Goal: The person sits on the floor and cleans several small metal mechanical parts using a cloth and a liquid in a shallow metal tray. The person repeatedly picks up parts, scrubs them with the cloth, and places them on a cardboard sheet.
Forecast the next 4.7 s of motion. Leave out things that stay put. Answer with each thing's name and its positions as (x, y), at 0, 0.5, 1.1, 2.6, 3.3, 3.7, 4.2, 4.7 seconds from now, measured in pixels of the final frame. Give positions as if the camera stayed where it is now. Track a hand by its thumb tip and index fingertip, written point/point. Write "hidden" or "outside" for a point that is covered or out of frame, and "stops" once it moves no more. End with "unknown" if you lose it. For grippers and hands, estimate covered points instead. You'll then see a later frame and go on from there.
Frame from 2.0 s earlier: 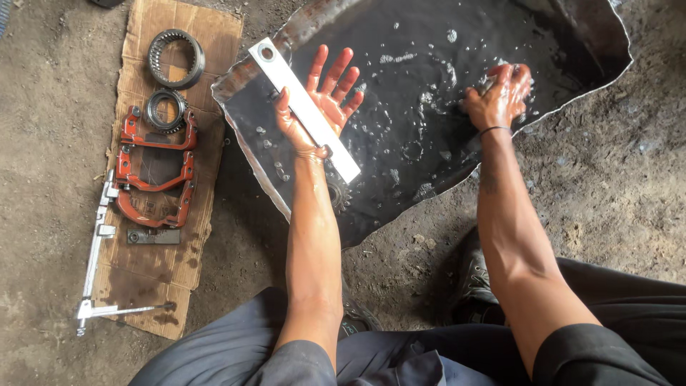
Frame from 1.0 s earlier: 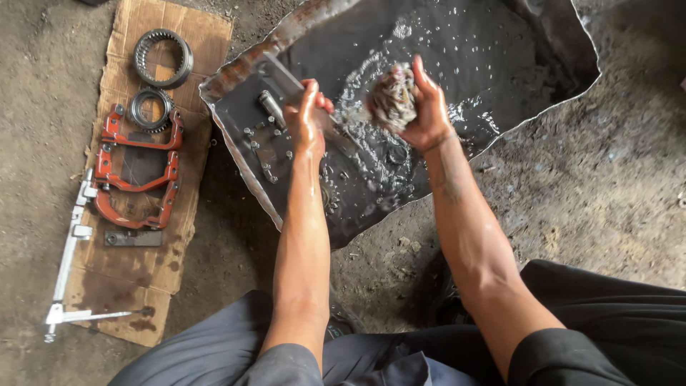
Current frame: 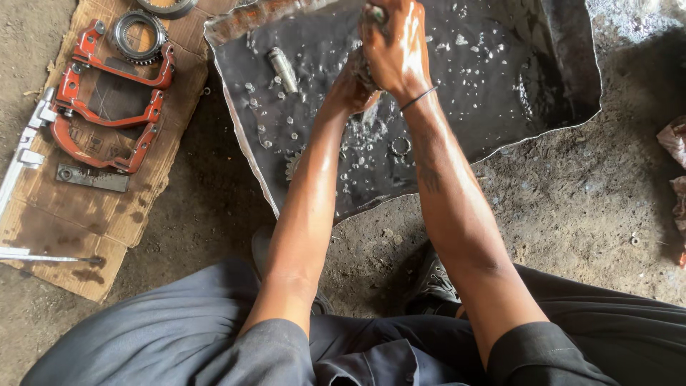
long flat notched metal bar: (372, 45) (358, 53) (357, 50) (410, 43) (429, 45) (428, 47) (430, 66) (447, 45)
wet crumpled cloth: (370, 59) (438, 87) (439, 95) (439, 106) stops
left hand: (383, 73)/(385, 54) (367, 58)/(364, 46) (367, 66)/(362, 46) (412, 75)/(405, 29) (432, 76)/(426, 24) (432, 78)/(429, 29) (418, 86)/(422, 27) (416, 106)/(410, 81)
right hand: (371, 16)/(376, 7) (450, 61)/(457, 66) (426, 85)/(435, 78) (388, 93)/(379, 69) (404, 95)/(406, 80) (403, 98)/(404, 83) (420, 93)/(417, 74) (423, 85)/(421, 67)

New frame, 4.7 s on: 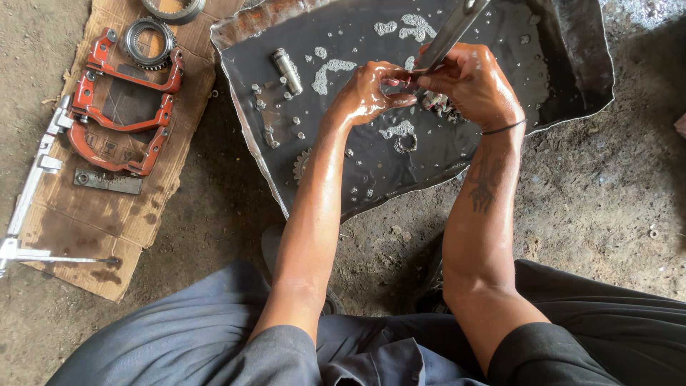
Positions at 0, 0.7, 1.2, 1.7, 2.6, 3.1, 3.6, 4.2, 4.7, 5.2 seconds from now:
long flat notched metal bar: (445, 39) (450, 33) (404, 29) (411, 32) (168, 125) (24, 181) (101, 223) (71, 213) (76, 198) (76, 198)
left hand: (414, 102)/(408, 77) (417, 93)/(410, 79) (404, 72)/(398, 53) (406, 78)/(399, 60) unknown
right hand: (420, 81)/(418, 62) (423, 71)/(423, 44) (437, 38)/(440, 13) (446, 32)/(448, 11) (449, 39)/(449, 21) (397, 60)/(404, 47) (392, 72)/(405, 59) (396, 80)/(410, 65) (400, 91)/(416, 79) (439, 98)/(458, 97)

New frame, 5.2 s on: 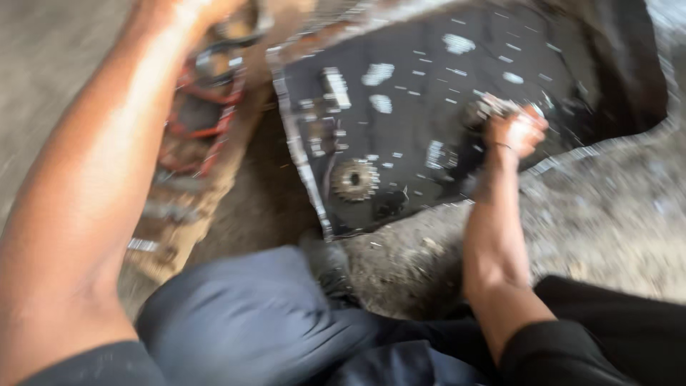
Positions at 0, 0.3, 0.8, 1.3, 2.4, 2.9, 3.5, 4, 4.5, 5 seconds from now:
wet crumpled cloth: (495, 113) (515, 99) (505, 101) (506, 99) (519, 111) (519, 111) (519, 111) (469, 93) (496, 47) (504, 100)
short forked metal plate: hidden hidden hidden hidden hidden (405, 137) (429, 89) (421, 104) (441, 125) (437, 95)
left hand: (292, 11)/(278, 19) (422, 74)/(412, 52) (446, 129)/(440, 110) (438, 131)/(442, 130) (398, 86)/(392, 72) (411, 104)/(410, 93) (428, 84)/(439, 95) (407, 81)/(427, 95) (437, 92)/(453, 111) (413, 73)/(441, 88)
right hand: (504, 115)/(526, 115) (489, 109)/(529, 82) (501, 111)/(515, 96) (500, 113)/(516, 98) (394, 144)/(404, 127) (404, 152)/(407, 141) (438, 105)/(431, 105) (473, 103)/(476, 90) (483, 43)/(492, 53) (486, 100)/(495, 95)

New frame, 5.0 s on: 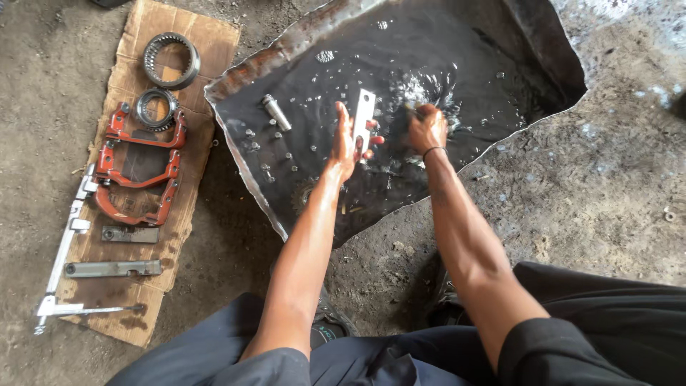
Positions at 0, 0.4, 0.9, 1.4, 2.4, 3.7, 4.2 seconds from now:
wet crumpled cloth: (422, 114) (341, 115) (374, 88) (337, 122) (381, 105) (368, 123) (420, 111)
short forked metal plate: (363, 121) (363, 133) (363, 147) (329, 108) (342, 118) (303, 108) (329, 112)
left hand: (335, 108)/(367, 114) (312, 112)/(345, 112) (346, 106)/(366, 119) (288, 96)/(335, 106) (318, 91)/(360, 104) (279, 90)/(300, 77) (307, 89)/(331, 79)
right hand: (410, 115)/(418, 109) (333, 123)/(342, 117) (362, 89)/(375, 90) (320, 125)/(332, 126) (387, 87)/(386, 86) (351, 134)/(356, 126) (408, 106)/(423, 109)

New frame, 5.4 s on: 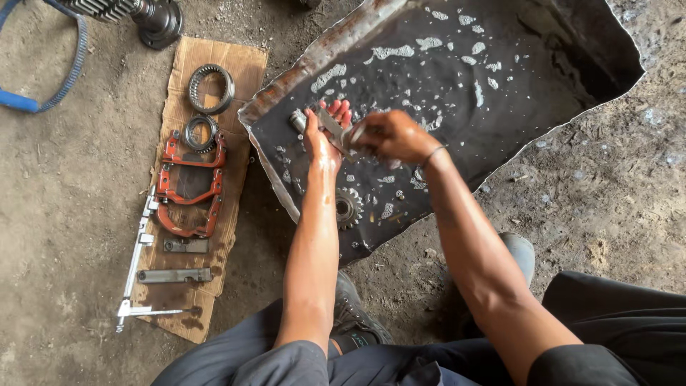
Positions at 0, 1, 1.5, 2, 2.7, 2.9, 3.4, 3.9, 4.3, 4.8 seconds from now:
wet crumpled cloth: (370, 137) (349, 122) (336, 158) (496, 83) (443, 114) (418, 117) (355, 109) (387, 104) (393, 104) (417, 109)
short forked metal plate: (333, 130) (345, 134) (307, 128) (346, 137) (359, 145) (359, 149) (370, 136) (388, 126) (392, 127) (398, 128)
left hand: (301, 108)/(329, 102) (326, 111)/(342, 92) (286, 104)/(293, 87) (329, 109)/(352, 99) (348, 119)/(355, 111) (337, 121)/(354, 114) (383, 130)/(382, 128) (392, 126)/(397, 126) (397, 143)/(403, 134) (392, 135)/(394, 124)
right hand: (369, 146)/(359, 133) (343, 124)/(340, 113) (333, 165)/(325, 157) (464, 103)/(476, 86) (422, 122)/(434, 110) (432, 84)/(405, 102) (351, 105)/(333, 90) (380, 74)/(381, 80) (383, 96)/(389, 96) (413, 82)/(412, 90)

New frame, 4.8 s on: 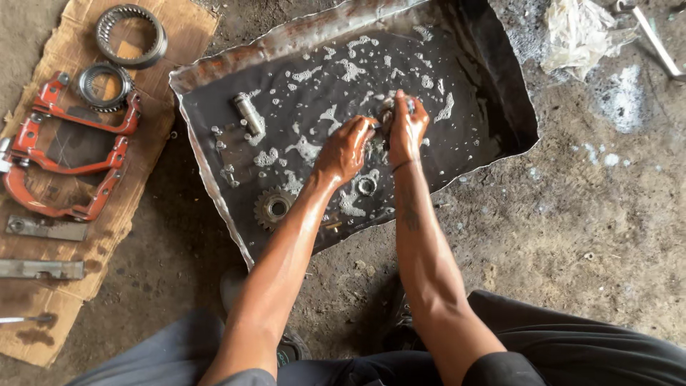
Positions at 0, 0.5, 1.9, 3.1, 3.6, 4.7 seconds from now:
wet crumpled cloth: (392, 116) (377, 126) (345, 131) (353, 134) (346, 143) (338, 152)
short forked metal plate: (373, 129) (327, 113) (314, 101) (316, 102) (316, 102) (302, 102)
left hand: (366, 135)/(369, 125) (321, 89)/(324, 83) (311, 86)/(319, 85) (266, 70)/(291, 67) (273, 74)/(287, 72) (267, 80)/(273, 79)
right hand: (396, 89)/(391, 96) (386, 102)/(379, 103) (339, 145)/(339, 115) (345, 121)/(335, 107) (348, 122)/(332, 109) (342, 119)/(345, 116)

